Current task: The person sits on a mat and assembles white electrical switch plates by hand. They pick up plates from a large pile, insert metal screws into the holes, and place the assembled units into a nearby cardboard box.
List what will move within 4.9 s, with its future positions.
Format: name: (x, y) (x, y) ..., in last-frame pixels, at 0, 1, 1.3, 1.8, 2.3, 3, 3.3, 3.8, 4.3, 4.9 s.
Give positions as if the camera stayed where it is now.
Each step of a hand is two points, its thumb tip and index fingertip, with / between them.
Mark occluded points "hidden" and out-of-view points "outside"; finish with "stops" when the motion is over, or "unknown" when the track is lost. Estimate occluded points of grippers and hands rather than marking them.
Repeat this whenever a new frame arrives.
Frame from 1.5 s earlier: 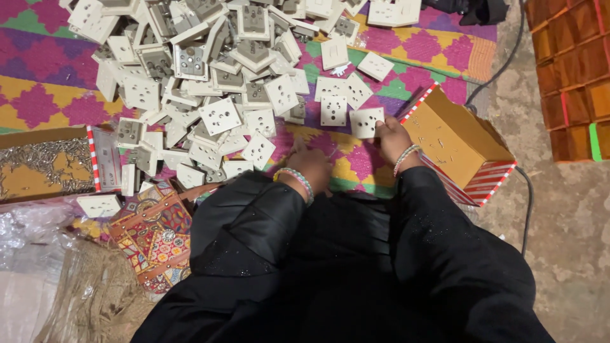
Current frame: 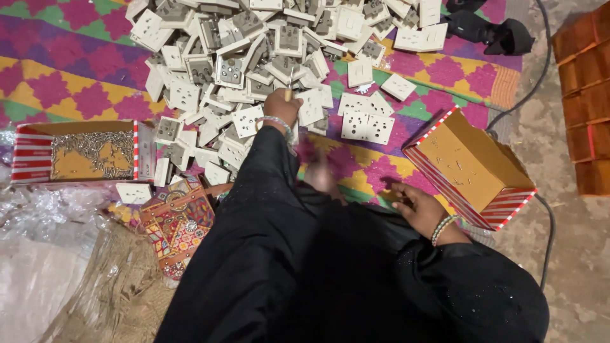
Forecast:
white socket plate: hidden hidden hidden (328, 89) (391, 170) (388, 196) (387, 195) (389, 195) stops
white socket plate: (309, 108) (306, 134) (307, 142) stops
yellow-handled screwdriver: (288, 92) (296, 112) (295, 101) (292, 78) hidden hidden hidden hidden hidden hidden
left hand: (301, 100)/(292, 100) (298, 120)/(297, 115) (285, 88)/(287, 81) (313, 81)/(307, 79) (382, 162)/(373, 164) (371, 194)/(364, 190) (371, 201)/(366, 199) (373, 201)/(368, 199) (376, 207)/(374, 204) (382, 195)/(380, 192)
right hand: (395, 206)/(395, 186) (393, 210)/(393, 188) (396, 209)/(394, 188) (395, 208)/(394, 190) (410, 188)/(407, 172) (387, 199)/(397, 190) (389, 202)/(402, 186) (387, 204)/(400, 195) (388, 204)/(399, 196) (385, 197)/(387, 191)

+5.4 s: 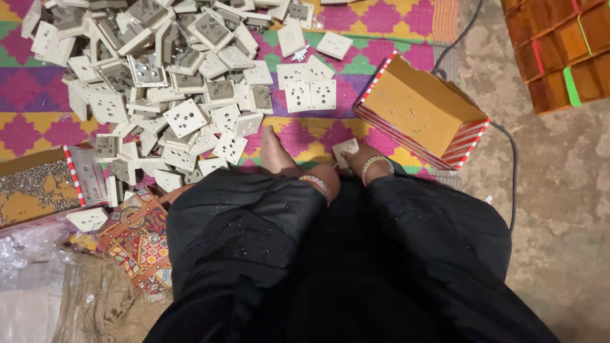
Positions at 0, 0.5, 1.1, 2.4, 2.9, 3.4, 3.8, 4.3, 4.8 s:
white socket plate: (346, 152) (343, 151) (339, 151) (335, 151) (338, 154) (338, 151) (336, 153) stops
left hand: (333, 169)/(331, 167) (322, 166)/(325, 164) (329, 162)/(326, 161) (313, 165)/(309, 166) (325, 166)/(323, 166) (333, 164)/(325, 162) (331, 153)/(328, 156) (319, 170)/(314, 167) (315, 164)/(314, 165)
right hand: (341, 153)/(350, 146) (346, 150)/(355, 138) (336, 161)/(341, 153) (336, 151)/(350, 141) (338, 164)/(349, 149) (337, 159)/(348, 151) (333, 160)/(335, 148) (334, 160)/(340, 139) (337, 165)/(348, 143)

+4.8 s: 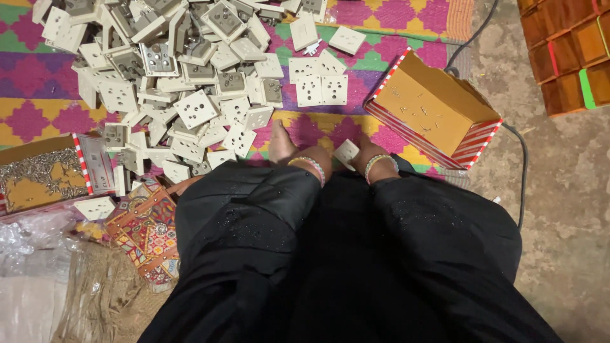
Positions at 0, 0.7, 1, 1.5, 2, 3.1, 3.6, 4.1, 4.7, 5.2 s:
white socket plate: (347, 153) (346, 148) (346, 149) (347, 143) (355, 142) (371, 138) (376, 131) (370, 147) (308, 118) (278, 83)
yellow-handled screwdriver: hidden hidden hidden hidden (336, 166) (330, 124) (326, 122) (317, 133) (281, 112) (259, 90)
left hand: (327, 159)/(325, 160) (338, 165)/(333, 163) (342, 159)/(337, 160) (344, 150)/(343, 149) (335, 178)/(332, 174) (343, 131)/(345, 125) (338, 127)/(342, 124) (332, 142)/(332, 141) (296, 117)/(290, 111) (270, 92)/(267, 89)
right hand: (349, 161)/(360, 139) (346, 157)/(351, 152) (348, 162)/(353, 154) (352, 160)/(355, 155) (348, 147)/(359, 141) (383, 142)/(370, 137) (404, 130)/(380, 131) (382, 148)/(386, 154) (371, 158)/(370, 140) (360, 180)/(357, 161)

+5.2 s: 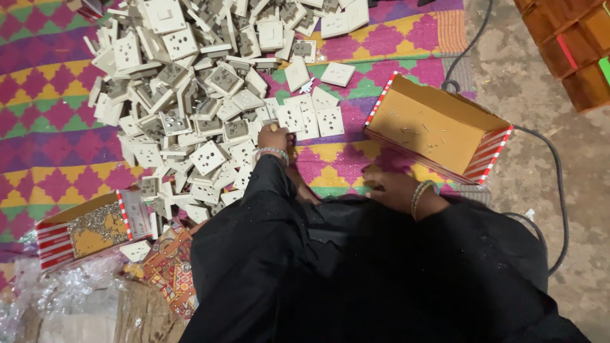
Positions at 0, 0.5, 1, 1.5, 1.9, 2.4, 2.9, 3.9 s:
white switch plate: hidden hidden hidden hidden (150, 93) (314, 131) (359, 152) (368, 137)
yellow-handled screwdriver: (274, 127) hidden hidden hidden (141, 116) (283, 143) (323, 158) (318, 157)
left hand: (284, 127)/(282, 124) (308, 140)/(302, 132) (251, 134)/(248, 129) (164, 108)/(150, 92) (151, 103)/(144, 104) (297, 142)/(293, 135) (335, 162)/(341, 150) (331, 158)/(334, 151)
right hand: (369, 195)/(366, 178) (367, 194)/(363, 175) (370, 192)/(365, 174) (367, 189)/(362, 174) (367, 189)/(364, 174) (364, 161)/(362, 145) (375, 150)/(370, 137) (382, 145)/(381, 135)

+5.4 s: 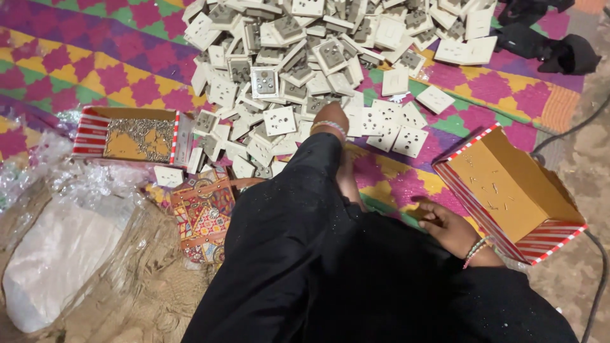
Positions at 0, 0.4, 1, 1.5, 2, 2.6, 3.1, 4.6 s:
white switch plate: (354, 112) (355, 119) (355, 128) stops
white socket plate: (222, 91) (222, 91) (222, 91) (228, 85) (227, 87) (359, 138) (450, 195) (421, 210)
yellow-handled screwdriver: hidden hidden hidden hidden (209, 106) (305, 142) (408, 180) hidden
left hand: (339, 115)/(338, 113) (342, 117)/(340, 117) (213, 89)/(213, 86) (224, 90)/(213, 83) (219, 97)/(216, 94) (335, 138)/(339, 130) (425, 192)/(424, 184) (407, 212)/(405, 209)
right hand: (422, 225)/(420, 203) (424, 222)/(422, 204) (424, 220)/(420, 202) (425, 220)/(427, 206) (424, 220)/(427, 206) (432, 208)/(438, 207) (453, 205)/(459, 183) (422, 218)/(428, 204)

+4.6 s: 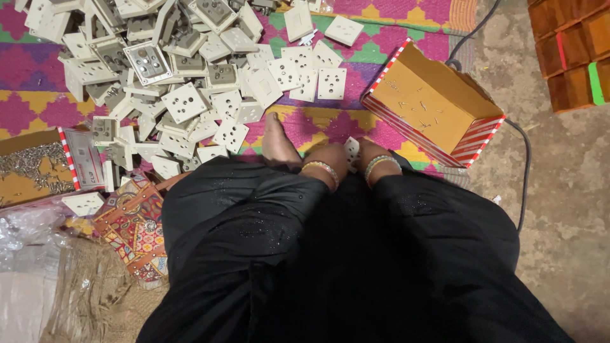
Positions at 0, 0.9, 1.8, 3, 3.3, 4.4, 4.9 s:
white socket plate: (352, 153) (347, 141) (354, 151) (352, 142) (348, 145) (351, 154) (351, 153)
left hand: (339, 160)/(337, 157) (341, 152)/(338, 154) (343, 176)/(343, 176) (344, 157)/(342, 155) (346, 148)/(344, 151) (334, 152)/(330, 151) (339, 158)/(335, 154)
right hand: (355, 161)/(357, 145) (358, 158)/(359, 150) (355, 149)/(362, 135) (352, 156)/(358, 149) (352, 153)/(353, 149) (355, 162)/(356, 143) (346, 164)/(353, 151)

